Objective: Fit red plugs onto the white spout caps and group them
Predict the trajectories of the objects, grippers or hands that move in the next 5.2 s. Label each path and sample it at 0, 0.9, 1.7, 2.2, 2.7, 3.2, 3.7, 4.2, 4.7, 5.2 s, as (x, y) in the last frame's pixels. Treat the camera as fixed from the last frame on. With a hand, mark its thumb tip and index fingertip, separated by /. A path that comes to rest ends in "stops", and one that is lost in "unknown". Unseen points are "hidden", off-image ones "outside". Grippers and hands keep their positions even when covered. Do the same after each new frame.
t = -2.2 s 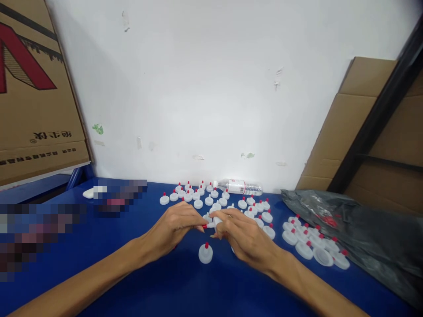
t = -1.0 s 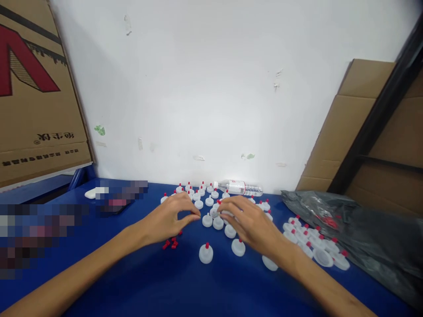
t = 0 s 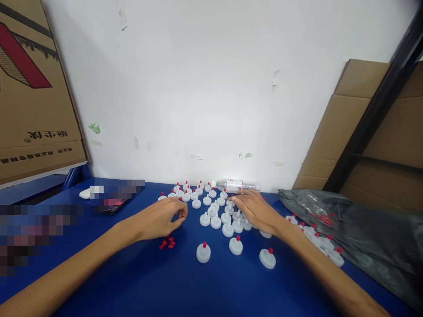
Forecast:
white spout cap: (226, 217) (227, 216) (217, 220) (213, 222) (233, 203) (283, 184) (280, 213) (280, 219) (280, 219) hidden
small red plug: hidden hidden (204, 215) (203, 221) (223, 200) (274, 182) (277, 205) (279, 211) (279, 211) hidden
white cap with red plug: (204, 254) (204, 254) (204, 254) (204, 254) (204, 254) (204, 254) (204, 254) (204, 254) (231, 253) (261, 247)
white cap with red plug: (236, 246) (236, 246) (236, 246) (236, 246) (236, 246) (236, 246) (236, 246) (236, 246) (255, 254) (275, 263)
left hand: (183, 218)/(183, 221) (192, 215)/(194, 216) (202, 219)/(207, 216) (200, 221)/(203, 230) (206, 227)/(199, 234) (207, 247)/(215, 248) (200, 229)/(202, 236) (188, 208)/(189, 213) stops
right hand: (234, 201)/(229, 205) (232, 208)/(226, 211) (217, 226)/(210, 215) (215, 231)/(213, 233) (234, 207)/(223, 200) (279, 186)/(275, 184) (276, 210)/(278, 209) (269, 192)/(272, 196) (218, 263)/(221, 261) (269, 251)/(254, 247)

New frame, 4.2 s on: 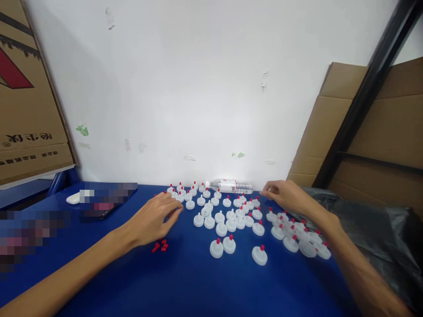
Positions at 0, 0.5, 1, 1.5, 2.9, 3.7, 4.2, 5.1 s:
white cap with red plug: (217, 249) (224, 252) (254, 245) hidden hidden hidden hidden hidden
white cap with red plug: (229, 245) (247, 252) (267, 260) (276, 256) (280, 251) stops
white cap with red plug: (260, 255) (260, 255) (260, 255) (261, 255) (266, 247) stops
white spout cap: hidden hidden hidden hidden (240, 221) (227, 207) (212, 225) (205, 237)
small red plug: hidden hidden hidden hidden hidden (193, 214) (196, 223) hidden
left hand: (181, 210)/(182, 215) (178, 208)/(180, 213) (179, 210)/(181, 214) (179, 210)/(180, 215) (175, 222)/(175, 225) (189, 218)/(194, 217) (194, 224)/(203, 221) (194, 232)/(192, 247)
right hand: (260, 191)/(263, 195) (211, 264)/(214, 261) (261, 248)/(247, 245) (273, 268)/(254, 259) (243, 230)/(237, 221) (229, 213)/(225, 203) (211, 233)/(207, 218) (204, 246)/(196, 227)

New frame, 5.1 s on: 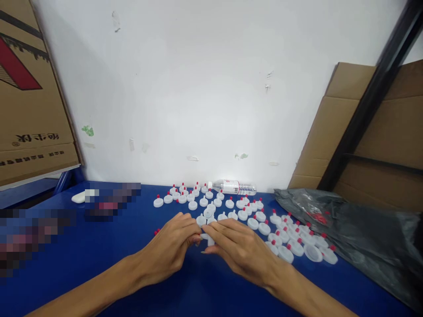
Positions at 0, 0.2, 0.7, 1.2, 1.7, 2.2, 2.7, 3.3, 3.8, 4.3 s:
white spout cap: (209, 238) (209, 238) (209, 235) (250, 222) (249, 236) stops
small red plug: hidden hidden (201, 234) (249, 213) hidden hidden hidden hidden hidden hidden
white spout cap: (234, 227) (234, 227) (234, 227) (234, 227) (234, 227) (234, 228) (234, 214) (220, 226) (216, 232) (214, 241)
small red plug: hidden hidden hidden hidden (172, 241) (184, 243) (191, 226) (204, 224) (204, 230) (201, 242)
left hand: (197, 233)/(195, 248) (194, 235)/(195, 249) (199, 233)/(196, 241) (181, 217)/(178, 224) (172, 243)/(172, 242) (183, 244)/(184, 244) (188, 229)/(194, 231) (198, 227)/(211, 223) (200, 232)/(211, 229) (202, 241)/(204, 251)
right hand: (208, 248)/(199, 228) (208, 248)/(200, 231) (214, 235)/(206, 228) (246, 217)/(251, 220) (241, 224)/(243, 219) (232, 234)/(232, 223) (234, 220)/(232, 210) (216, 238)/(214, 222) (212, 245)/(208, 226) (211, 254)/(202, 235)

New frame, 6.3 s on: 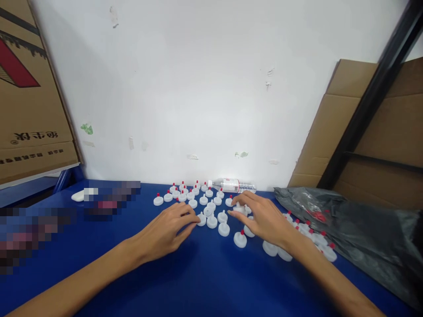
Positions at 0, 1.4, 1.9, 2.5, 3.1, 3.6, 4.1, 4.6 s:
white spout cap: (239, 210) (212, 235) (234, 208) hidden hidden hidden hidden hidden
small red plug: (199, 220) (201, 234) (227, 209) hidden hidden hidden hidden hidden
white spout cap: (224, 229) (224, 229) (224, 229) (224, 229) (223, 225) (223, 219) (219, 228) (218, 231)
small red plug: hidden hidden hidden (161, 241) (178, 239) (185, 225) (201, 228) (205, 233)
left hand: (194, 225)/(202, 226) (198, 234)/(195, 248) (189, 217)/(188, 224) (160, 249)/(160, 246) (178, 243)/(178, 244) (189, 229)/(189, 234) (200, 230)/(210, 220) (193, 230)/(213, 231)
right hand: (232, 211)/(231, 206) (212, 245)/(203, 240) (230, 211)/(227, 209) (232, 214)/(233, 214) (222, 230)/(226, 223) (222, 225)/(220, 216) (216, 236)/(218, 225) (213, 242)/(213, 226)

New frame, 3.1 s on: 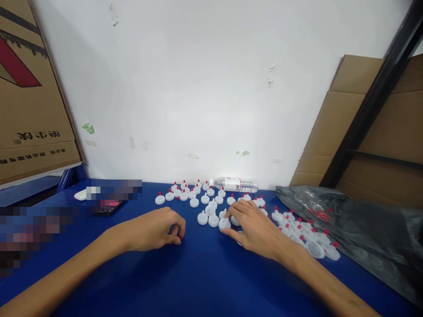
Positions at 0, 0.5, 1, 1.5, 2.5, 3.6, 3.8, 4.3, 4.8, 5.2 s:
white spout cap: (225, 224) (225, 217) (221, 226) (220, 229) (220, 227) (226, 235) stops
small red plug: (180, 237) (187, 223) (203, 226) (207, 232) (213, 234) (228, 228) stops
white spout cap: (236, 220) (236, 220) hidden hidden hidden (225, 216) (233, 214) (219, 223) (215, 228) (216, 231)
left hand: (180, 241)/(180, 242) (191, 228)/(191, 232) (202, 229)/(212, 218) (195, 229)/(215, 230) (202, 232)/(213, 232) (176, 233)/(179, 234) (186, 228)/(188, 231) (202, 225)/(205, 225) (205, 229)/(209, 225) (202, 229)/(202, 241)
right hand: (224, 229)/(227, 221) (224, 224)/(222, 214) (218, 235)/(220, 224) (215, 241)/(215, 225) (220, 232)/(212, 226) (226, 221)/(221, 219) (227, 218)/(226, 212) (222, 229)/(213, 219) (218, 238)/(211, 225) (217, 240)/(212, 234)

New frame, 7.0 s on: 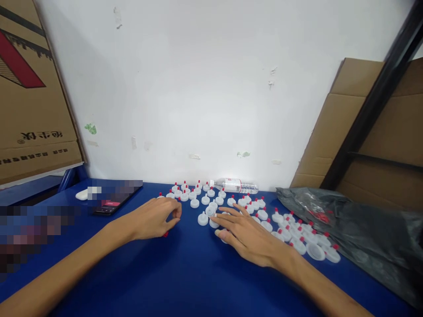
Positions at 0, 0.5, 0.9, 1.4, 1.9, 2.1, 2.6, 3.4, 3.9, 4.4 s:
white spout cap: (214, 222) (224, 215) (218, 225) (216, 232) (214, 234) (216, 231) (216, 235) hidden hidden hidden
small red plug: hidden (199, 213) (203, 224) (203, 231) (205, 227) (209, 220) hidden hidden hidden hidden
white spout cap: (203, 219) (203, 219) (203, 219) (203, 219) (203, 219) (203, 219) (203, 219) (199, 226) (197, 237) (198, 237)
white spout cap: (211, 210) (211, 210) (211, 210) (211, 210) (211, 210) (211, 210) (211, 210) (210, 211) (200, 209) (200, 209)
small red plug: hidden hidden hidden hidden hidden hidden hidden (185, 215) (195, 219) (200, 230)
left hand: (176, 219)/(176, 222) (196, 217)/(200, 216) (202, 225)/(208, 224) (203, 231)/(202, 240) (203, 229)/(202, 234) (189, 216)/(187, 221) (167, 234)/(170, 231) (187, 216)/(186, 217) (197, 220)/(197, 223) (200, 231)/(203, 235)
right hand: (217, 234)/(209, 222) (223, 224)/(217, 211) (217, 235)/(212, 220) (215, 243)/(212, 242) (211, 243)/(208, 242) (211, 240)/(207, 232) (213, 241)/(210, 237) (202, 253)/(196, 235) (199, 261)/(193, 240) (201, 261)/(191, 241)

